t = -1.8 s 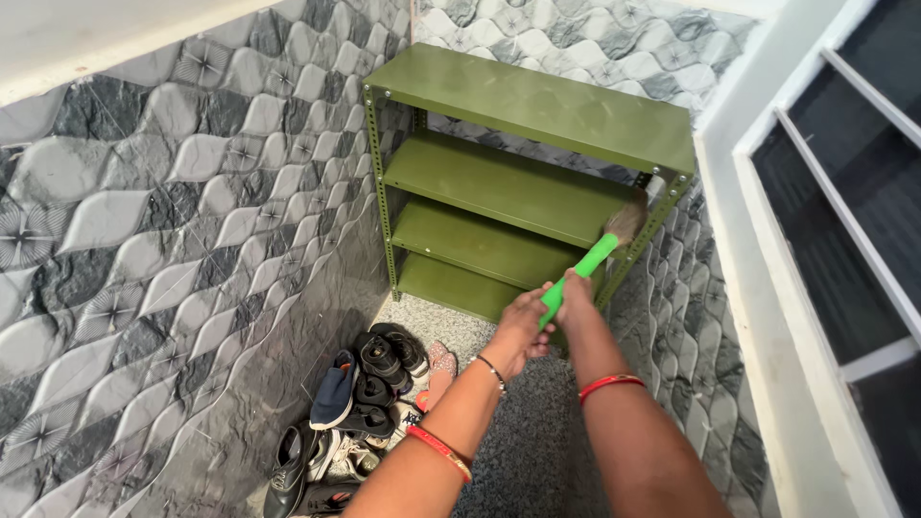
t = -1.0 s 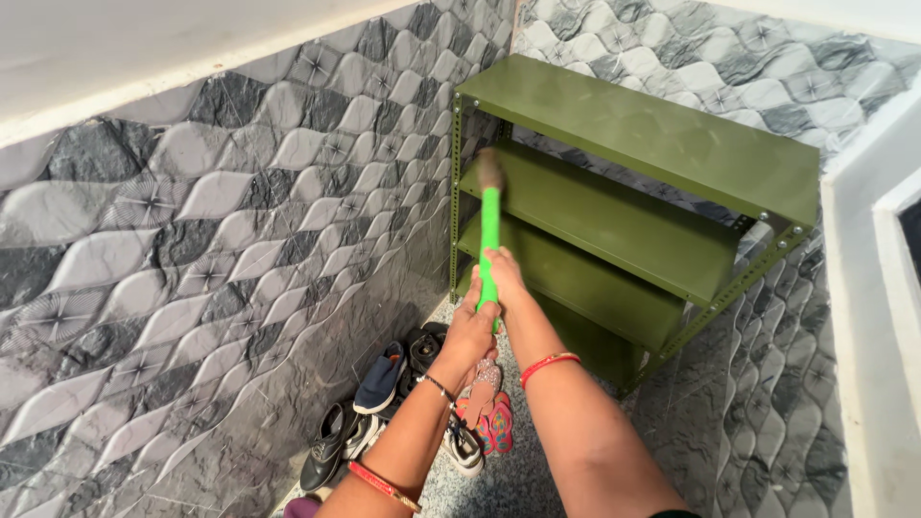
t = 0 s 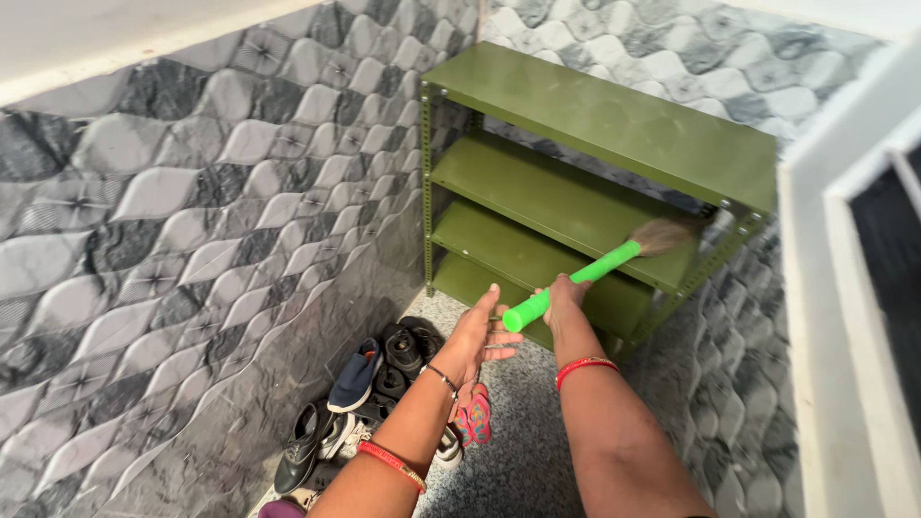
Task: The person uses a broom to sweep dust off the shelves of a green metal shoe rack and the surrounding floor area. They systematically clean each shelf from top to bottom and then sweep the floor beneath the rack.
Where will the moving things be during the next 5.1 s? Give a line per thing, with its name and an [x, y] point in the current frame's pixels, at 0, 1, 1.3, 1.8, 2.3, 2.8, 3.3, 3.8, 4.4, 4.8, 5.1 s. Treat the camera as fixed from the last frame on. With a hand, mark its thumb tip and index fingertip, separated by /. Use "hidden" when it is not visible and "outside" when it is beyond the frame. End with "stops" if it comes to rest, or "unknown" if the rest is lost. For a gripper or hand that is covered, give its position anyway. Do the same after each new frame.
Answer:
small broom with green handle: [603, 266] [469, 244] [473, 282] [572, 327] [559, 331] [445, 279] [602, 280] [581, 261] [464, 226] [468, 257] [461, 299]
left hand: [493, 287]/[510, 311] [428, 286]/[459, 303] [444, 312]/[473, 331] [488, 394]/[498, 403] [482, 396]/[489, 401] [438, 350]/[440, 356] [521, 324]/[527, 331] [503, 323]/[503, 313] [492, 304]/[487, 292] [508, 320]/[525, 351] [522, 387]/[528, 421]
right hand: [562, 280]/[590, 279] [488, 281]/[497, 261] [488, 324]/[502, 298] [554, 361]/[566, 350] [525, 375]/[548, 357] [442, 327]/[461, 297] [559, 302]/[587, 291] [532, 285]/[569, 280] [461, 255]/[472, 236] [473, 288]/[477, 272] [477, 340]/[484, 316]

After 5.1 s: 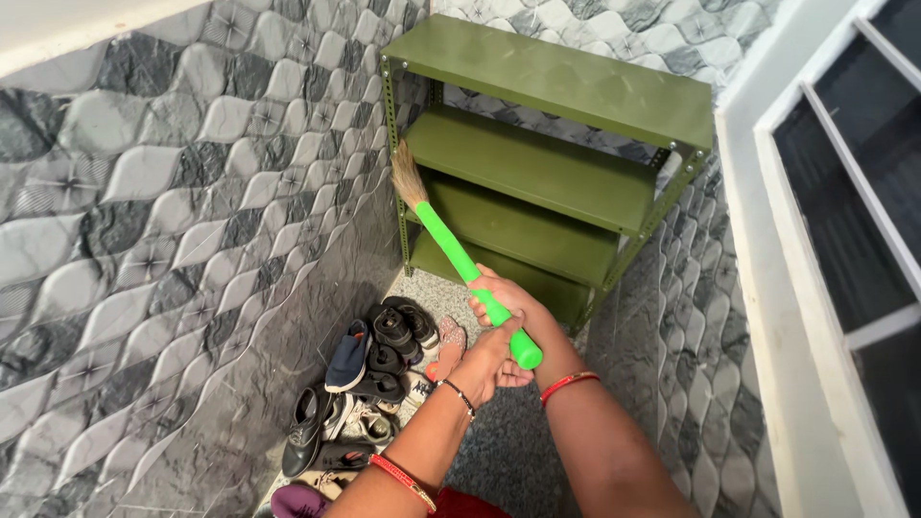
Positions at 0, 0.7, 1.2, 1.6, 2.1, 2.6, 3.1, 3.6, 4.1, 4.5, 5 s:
small broom with green handle: [450, 248] [518, 307] [574, 312] [514, 278] [541, 260] [571, 282] [561, 269] [564, 278] [566, 269] [541, 256] [581, 275]
left hand: [519, 312]/[527, 344] [538, 386]/[536, 393] [546, 354]/[550, 343] [508, 332]/[514, 325] [526, 305]/[518, 290] [521, 303]/[529, 311] [536, 309]/[534, 308] [560, 313]/[553, 319] [551, 307]/[547, 302] [530, 285]/[526, 285] [559, 310]/[552, 296]
right hand: [470, 284]/[472, 266] [515, 335]/[525, 322] [548, 327]/[553, 326] [493, 310]/[497, 305] [514, 282]/[524, 275] [530, 281]/[527, 297] [549, 271]/[540, 288] [604, 308]/[594, 317] [630, 290]/[626, 304] [702, 324]/[717, 308] [685, 318]/[689, 312]

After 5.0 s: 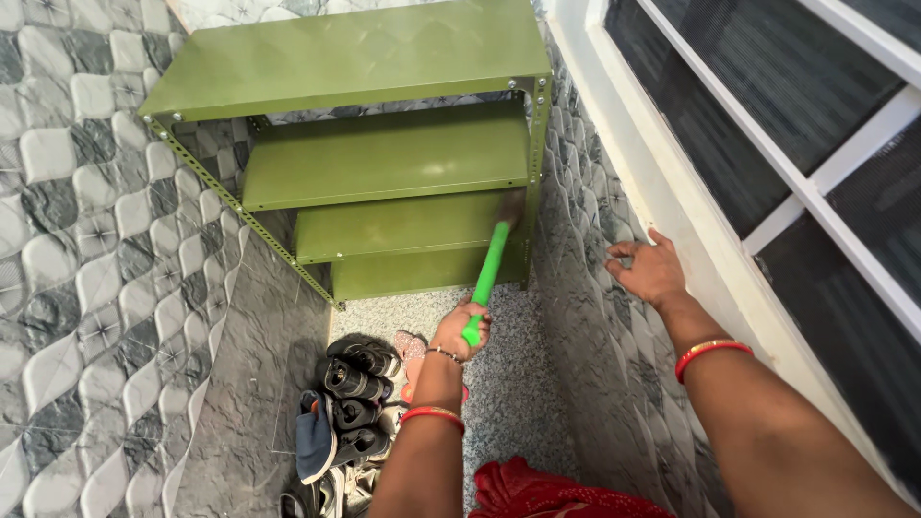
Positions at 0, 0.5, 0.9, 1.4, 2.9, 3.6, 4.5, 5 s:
small broom with green handle: [492, 259] [376, 278] [445, 265] [421, 284] [321, 270] [389, 308] [427, 287] [431, 285]
left hand: [485, 310]/[475, 294] [408, 320]/[400, 319] [440, 313]/[438, 312] [433, 339]/[427, 334] [342, 304]/[337, 301] [445, 327]/[439, 326] [482, 342]/[444, 326] [444, 329]/[440, 323]
right hand: [607, 264]/[609, 252] [604, 251]/[603, 252] [608, 241]/[606, 246] [603, 238]/[611, 251] [614, 246]/[612, 250] [605, 237]/[609, 240] stops

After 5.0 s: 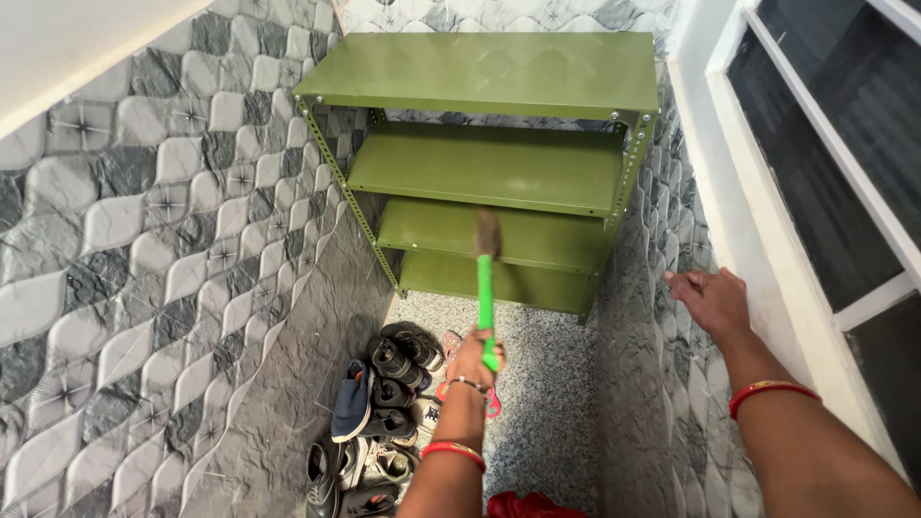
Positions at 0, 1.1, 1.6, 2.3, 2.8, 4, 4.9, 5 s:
small broom with green handle: [485, 286] [516, 291] [509, 298] [455, 288] [513, 314] [545, 281] [422, 282] [425, 283]
left hand: [488, 331]/[485, 324] [515, 352]/[507, 332] [467, 353]/[473, 348] [409, 355]/[412, 335] [460, 369]/[458, 353] [513, 314]/[512, 306] [416, 321]/[429, 334] [410, 312]/[437, 330]
right hand: [666, 276]/[673, 286] [665, 273]/[671, 287] [666, 271]/[675, 288] [665, 272]/[671, 286] [671, 274]/[675, 288] [668, 276]/[672, 291] [641, 266]/[635, 277] [580, 278]/[570, 286]

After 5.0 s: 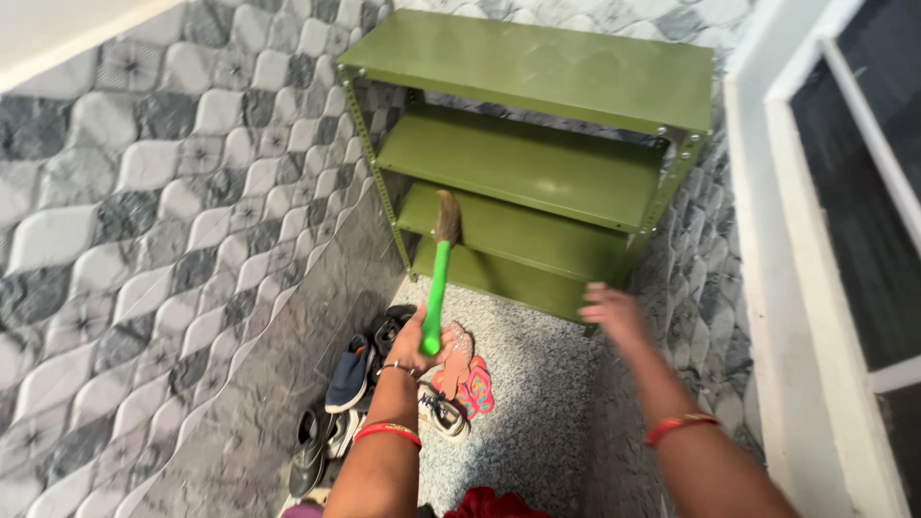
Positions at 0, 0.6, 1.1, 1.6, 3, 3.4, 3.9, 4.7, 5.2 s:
small broom with green handle: [439, 273] [454, 267] [537, 269] [553, 264] [468, 226] [452, 257] [457, 280] [536, 315] [458, 318]
left hand: [420, 301]/[446, 323] [403, 294]/[436, 315] [401, 295]/[429, 302] [353, 304]/[376, 304] [325, 335]/[348, 325] [336, 342]/[357, 335] [292, 408]/[314, 402] [283, 460]/[303, 453] [307, 436]/[329, 431]
right hand: [598, 290]/[586, 296] [468, 317]/[473, 318] [511, 289]/[509, 300] [512, 287]/[510, 291] [492, 264]/[492, 247] [507, 290]/[505, 268] [488, 328]/[492, 307] [514, 343]/[521, 347] [459, 365]/[464, 366]

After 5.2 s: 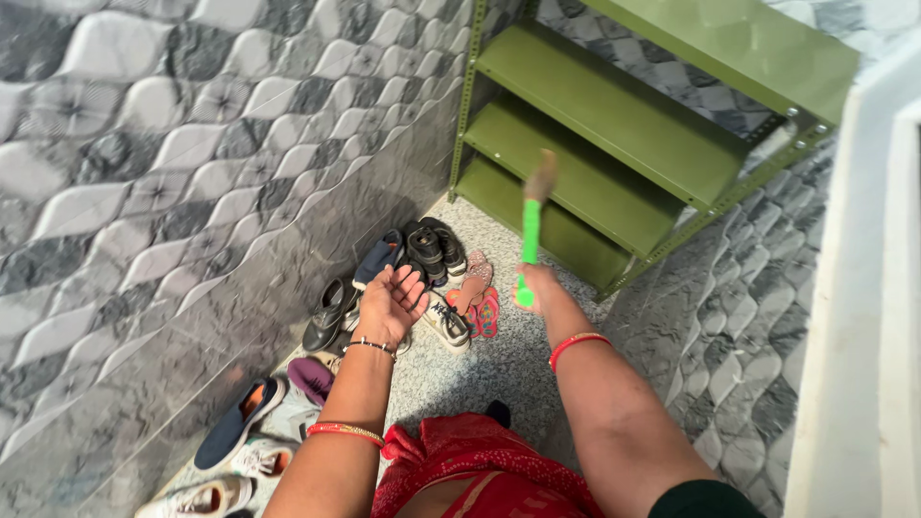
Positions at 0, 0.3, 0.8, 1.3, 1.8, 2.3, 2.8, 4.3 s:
small broom with green handle: [531, 226] [513, 220] [523, 256] [601, 272] [570, 253] [591, 230] [615, 258] [586, 230]
left hand: [389, 268]/[406, 271] [423, 263]/[440, 268] [454, 266]/[471, 271] [463, 251]/[477, 257] [490, 228]/[504, 234] [502, 228]/[512, 231] [499, 229]/[511, 233] [492, 234]/[505, 237]
right hand: [517, 266]/[518, 270] [518, 264]/[521, 267] [545, 291]/[546, 294] [584, 285]/[581, 289] [559, 273]/[557, 279] [578, 262]/[575, 265] [588, 269]/[587, 275] [571, 246]/[568, 251]

